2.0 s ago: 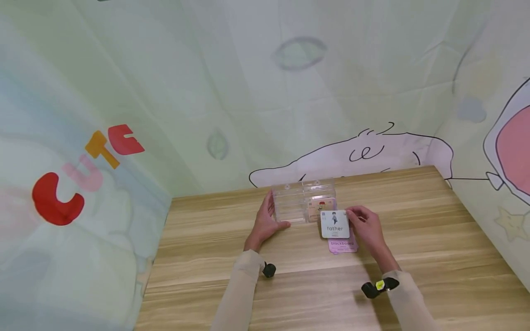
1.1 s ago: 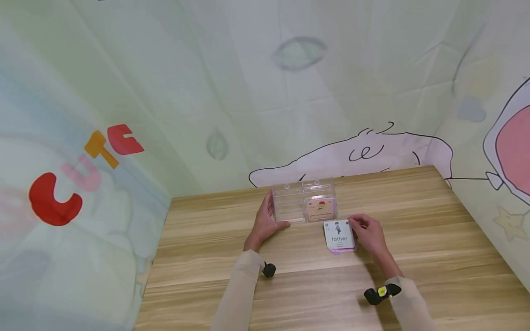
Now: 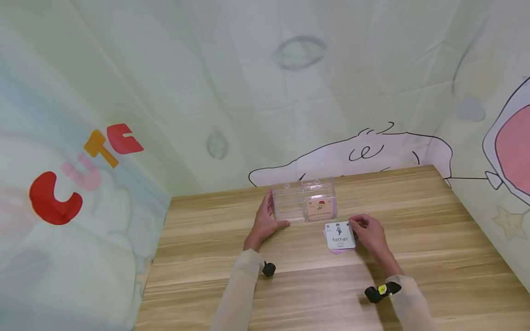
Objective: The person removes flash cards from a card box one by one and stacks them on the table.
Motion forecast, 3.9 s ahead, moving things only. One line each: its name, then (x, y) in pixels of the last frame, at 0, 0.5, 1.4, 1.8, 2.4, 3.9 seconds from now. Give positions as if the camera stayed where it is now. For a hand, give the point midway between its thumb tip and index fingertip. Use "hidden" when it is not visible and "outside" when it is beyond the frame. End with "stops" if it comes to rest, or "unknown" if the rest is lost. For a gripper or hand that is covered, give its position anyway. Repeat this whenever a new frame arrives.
right hand: (339, 220) (342, 218) (334, 208) (325, 203) (322, 201) (321, 203)

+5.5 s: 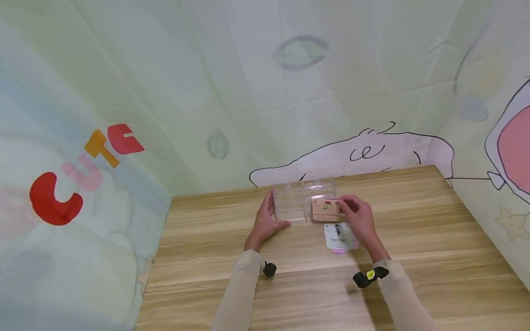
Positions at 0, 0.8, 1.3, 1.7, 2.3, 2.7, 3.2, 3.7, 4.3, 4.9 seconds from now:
peach-colored flash card: (325, 211) (334, 220) (337, 227) (338, 230) (340, 235) stops
right hand: (327, 199) (336, 206) (337, 213) (337, 216) (338, 219) (339, 220) (342, 218) (345, 215) (338, 209) (327, 202)

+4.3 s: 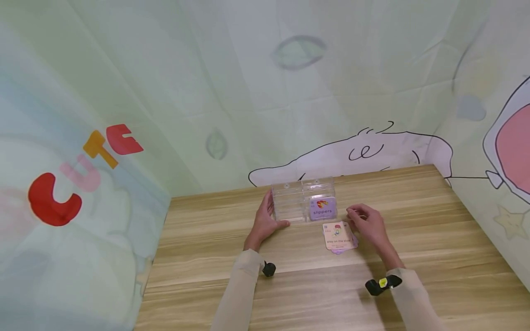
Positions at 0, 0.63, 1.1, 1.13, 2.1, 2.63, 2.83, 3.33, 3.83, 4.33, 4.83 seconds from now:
right hand: (337, 209) (326, 202) (324, 200) (324, 200) (325, 201) (325, 202) (325, 202) (324, 202) (322, 203) stops

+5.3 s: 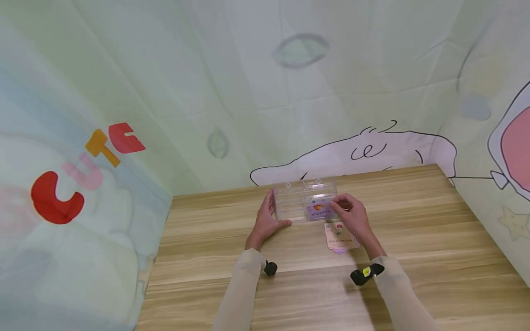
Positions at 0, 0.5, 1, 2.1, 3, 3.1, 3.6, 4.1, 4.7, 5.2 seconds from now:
purple "slippers" flash card: (320, 211) (320, 211) (322, 209) (333, 218) (337, 228) (338, 229) (339, 232) stops
right hand: (320, 201) (319, 202) (322, 201) (333, 205) (338, 214) (338, 215) (338, 218) stops

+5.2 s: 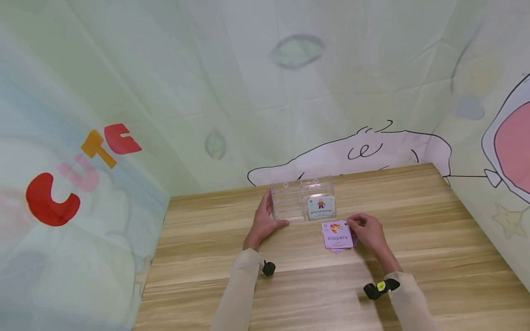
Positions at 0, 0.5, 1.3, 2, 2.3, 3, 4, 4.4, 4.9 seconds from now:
right hand: (337, 220) (337, 219) (333, 212) (325, 204) (324, 202) (323, 202) stops

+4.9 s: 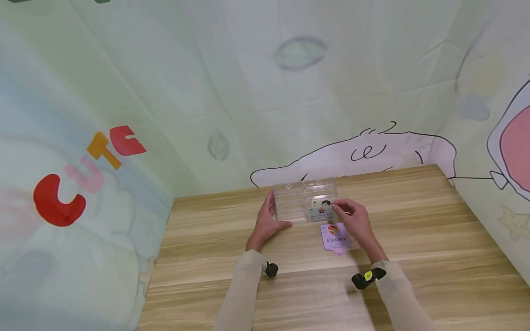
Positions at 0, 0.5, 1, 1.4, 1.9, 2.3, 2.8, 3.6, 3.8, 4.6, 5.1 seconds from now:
pale blue "grandfather" flash card: (320, 213) (323, 211) (327, 213) (329, 217) (334, 223) (336, 227) (337, 233) stops
right hand: (322, 204) (323, 204) (327, 202) (329, 203) (333, 208) (335, 212) (336, 216) (337, 220) (337, 220) (339, 219) (339, 214)

